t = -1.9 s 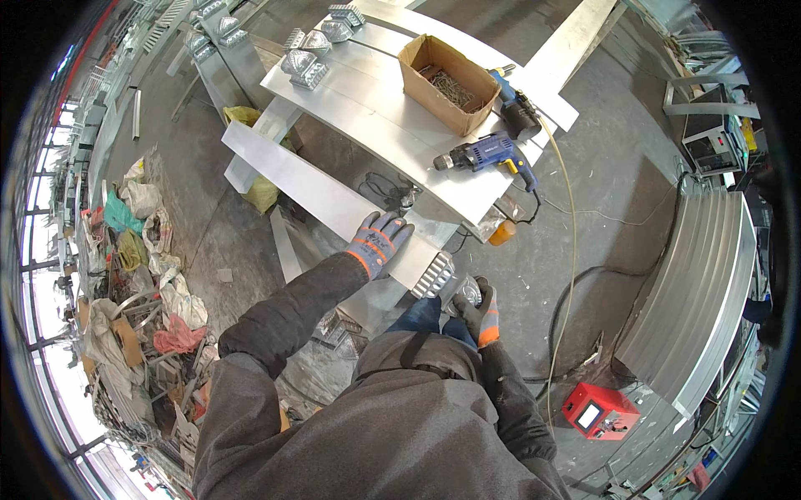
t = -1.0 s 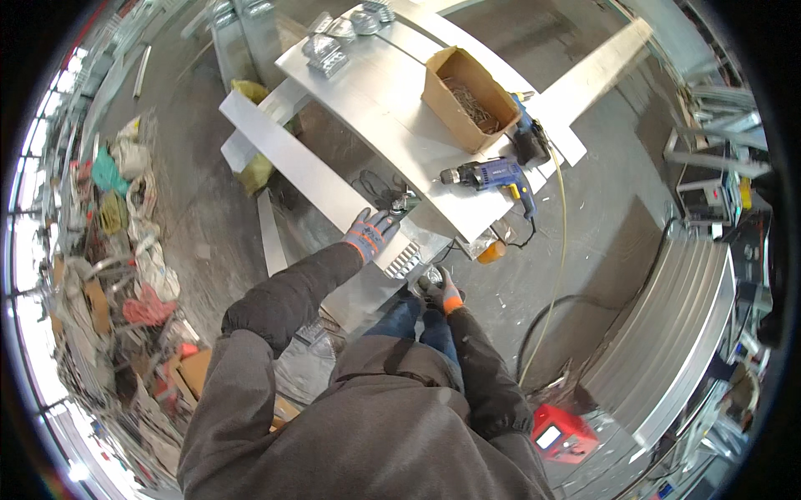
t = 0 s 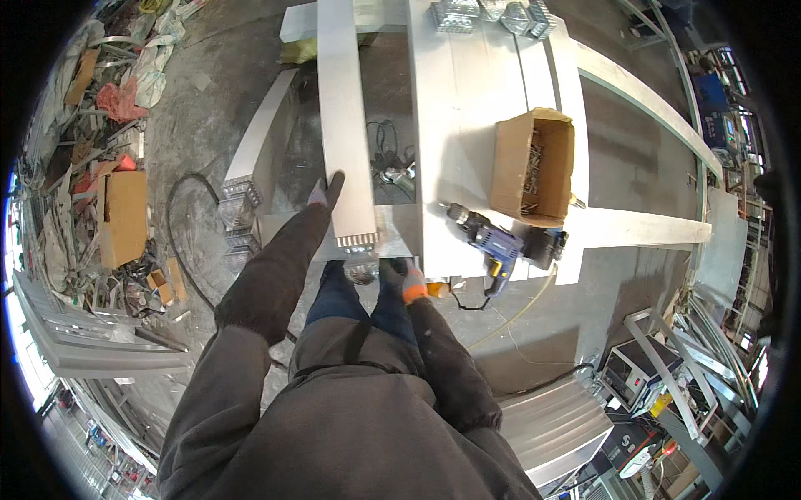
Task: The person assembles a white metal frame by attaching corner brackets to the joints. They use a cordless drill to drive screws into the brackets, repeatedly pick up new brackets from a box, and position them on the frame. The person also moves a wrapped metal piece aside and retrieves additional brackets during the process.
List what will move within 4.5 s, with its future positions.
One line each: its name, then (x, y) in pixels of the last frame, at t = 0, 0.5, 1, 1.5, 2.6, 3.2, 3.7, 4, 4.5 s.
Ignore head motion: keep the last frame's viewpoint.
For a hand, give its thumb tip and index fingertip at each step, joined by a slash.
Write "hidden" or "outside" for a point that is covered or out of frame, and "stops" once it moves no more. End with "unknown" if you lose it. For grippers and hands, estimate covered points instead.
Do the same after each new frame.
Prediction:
dark blue corded drill: (493, 241) (494, 242) (447, 254) (416, 265) (379, 268) (364, 262) (362, 259) (361, 262) (356, 262)
left hand: (342, 174)/(335, 177) (372, 242)/(350, 218) (367, 247)/(343, 216) (351, 249)/(353, 208) (363, 250)/(355, 208) (391, 273)/(398, 255) (380, 267)/(384, 249) (378, 275)/(383, 255) (370, 277)/(377, 256)
right hand: (387, 268)/(397, 260) (489, 267)/(501, 257) (455, 286)/(470, 282) (424, 280)/(438, 267) (398, 297)/(420, 261) (411, 317)/(418, 294) (416, 321)/(427, 288) (411, 322)/(422, 290) (405, 318)/(412, 285)

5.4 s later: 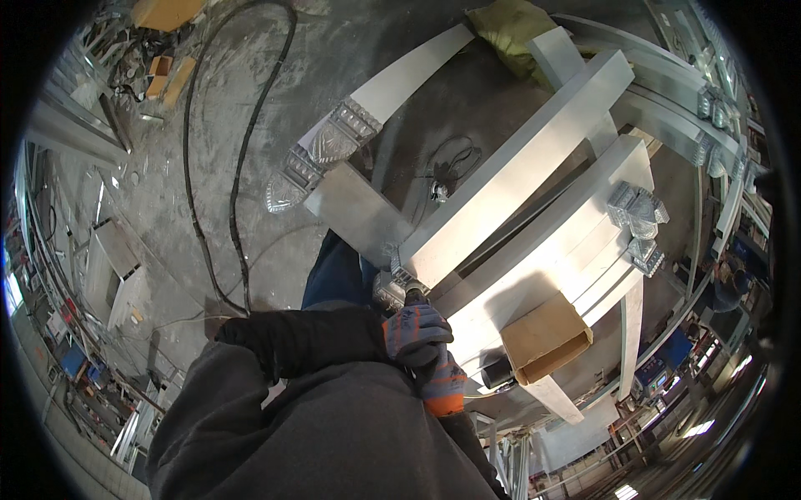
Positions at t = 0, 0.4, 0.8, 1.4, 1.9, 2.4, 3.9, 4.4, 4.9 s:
long white square metal tube: (521, 166) (514, 162) (507, 143) (493, 128) (497, 121) (504, 132) (523, 173) (510, 149) (507, 142)
ornate silver post cap: (393, 287) (396, 282) (388, 249) (378, 247) (377, 246) (383, 256) (411, 302) (394, 281) (389, 275)
dark blue corded drill: (418, 322) (422, 318) (425, 343) (485, 338) (481, 345) stops
left hand: (436, 358)/(452, 338) (398, 289)/(392, 256) (380, 279)/(393, 251) (386, 236)/(384, 239) (377, 236)/(371, 228) (382, 243)/(373, 229) (421, 317)/(420, 313) (396, 257)/(400, 254) (391, 256)/(399, 248)
right hand: (419, 365)/(431, 347) (429, 351)/(441, 333) (419, 348)/(433, 313) (476, 351)/(469, 339) (513, 354)/(515, 349) (535, 301)/(533, 298) (422, 333)/(413, 327) (420, 315)/(413, 312) (509, 380)/(514, 374)

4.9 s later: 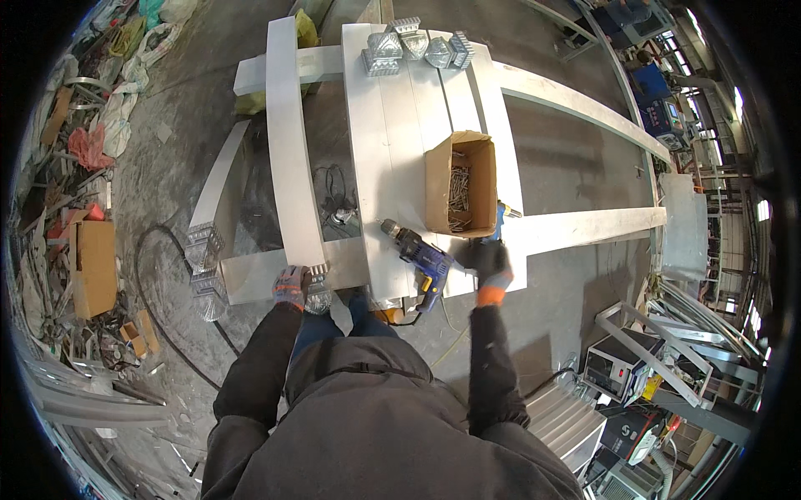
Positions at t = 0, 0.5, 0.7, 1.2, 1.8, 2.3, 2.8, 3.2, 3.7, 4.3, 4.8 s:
long white square metal tube: (288, 144) (283, 150) (278, 162) (266, 159) (268, 155) (265, 157) (268, 143) (268, 137) (277, 139) (287, 139) (290, 136)
blue and black pneumatic rivet gun: (486, 244) (494, 248) (504, 284) (379, 308) (347, 308) (347, 304) (363, 307) (340, 302) (326, 303) (492, 326) (493, 313)
left hand: (304, 279)/(304, 269) (298, 295)/(298, 271) (307, 303)/(309, 279) (320, 297)/(321, 274) (329, 294)/(331, 274) (326, 294)/(328, 273) (323, 279)/(324, 266) (323, 287)/(318, 265) (319, 284)/(319, 274) (291, 265)/(288, 251) (380, 286)/(384, 267)
right hand: (496, 251)/(494, 243) (485, 225)/(494, 215) (513, 253)/(518, 247) (369, 291)/(367, 282) (339, 296)/(340, 285) (335, 290)/(335, 278) (340, 294)/(350, 286) (324, 294)/(333, 286) (310, 305)/(319, 292) (481, 310)/(479, 310) (480, 302)/(470, 300)

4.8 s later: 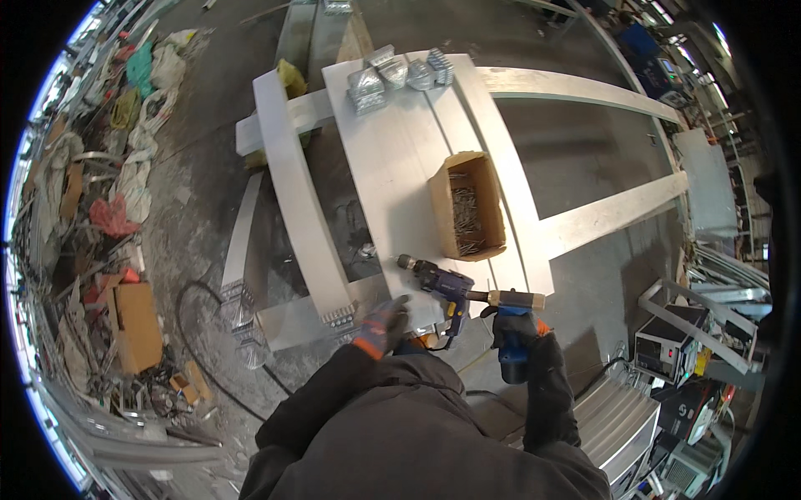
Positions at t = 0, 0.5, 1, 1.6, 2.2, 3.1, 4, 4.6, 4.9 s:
long white square metal tube: (294, 194) (296, 197) (297, 187) (278, 184) (285, 202) (312, 209) (319, 205) (278, 229) (275, 227)
ornate silver post cap: (343, 326) (341, 323) (347, 324) (355, 325) (348, 339) (369, 331) (383, 329) (350, 338) (328, 344)
dark blue corded drill: (446, 282) (446, 282) (446, 282) (446, 282) (446, 282) (442, 281) (371, 338) (343, 353) (333, 353)
blue and black pneumatic rivet gun: (513, 331) (541, 289) (525, 260) (530, 276) stops
left hand: (405, 319)/(406, 300) (376, 329)/(370, 318) (336, 285)/(308, 274) (322, 277)/(330, 262) (304, 257)/(311, 248) (378, 320)/(375, 313) (377, 331)/(378, 328) (347, 330)/(334, 313) (361, 356)/(366, 336)
right hand: (500, 322)/(491, 320) (539, 263)/(541, 261) (542, 249)/(550, 241) (378, 297)/(357, 308) (345, 336)/(360, 317) (455, 302)/(459, 290) (406, 352)/(421, 331) (381, 366)/(379, 335) (402, 376)/(400, 347)

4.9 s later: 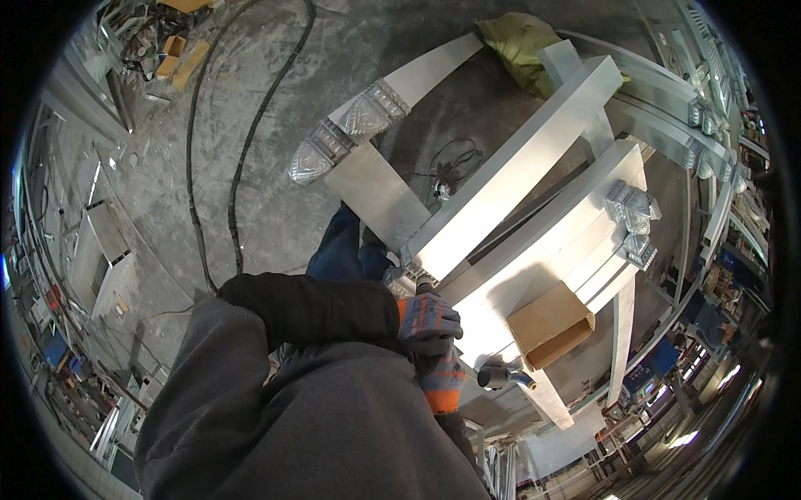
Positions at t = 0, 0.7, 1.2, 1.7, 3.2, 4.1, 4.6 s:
left hand: (446, 353)/(457, 337) (443, 354)/(454, 338) (461, 366)/(469, 350) (462, 357)/(471, 337) (397, 279)/(394, 268) (407, 283)/(396, 268) (407, 284)/(397, 267)
right hand: (415, 363)/(438, 344) (418, 367)/(434, 350) (430, 372)/(448, 354) (430, 363)/(452, 339) (439, 350)/(450, 328) (434, 361)/(467, 330) (436, 361)/(469, 331)

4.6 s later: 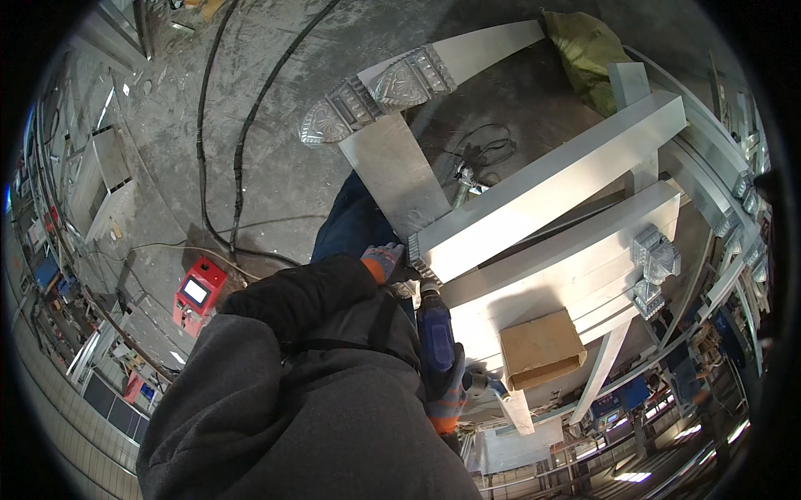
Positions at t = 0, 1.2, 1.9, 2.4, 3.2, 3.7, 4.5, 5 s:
left hand: (407, 271)/(400, 249) (399, 261)/(400, 252) (397, 263)/(400, 251) (400, 265)/(400, 251) (436, 378)/(457, 356) (440, 375)/(460, 354) (429, 376)/(455, 349) (425, 365)/(456, 337)
right hand: (419, 368)/(460, 346) (421, 366)/(460, 342) (421, 364)/(460, 345) (424, 362)/(450, 337) (415, 377)/(442, 354) (418, 378)/(441, 356) (420, 372)/(431, 352) (424, 358)/(433, 336)

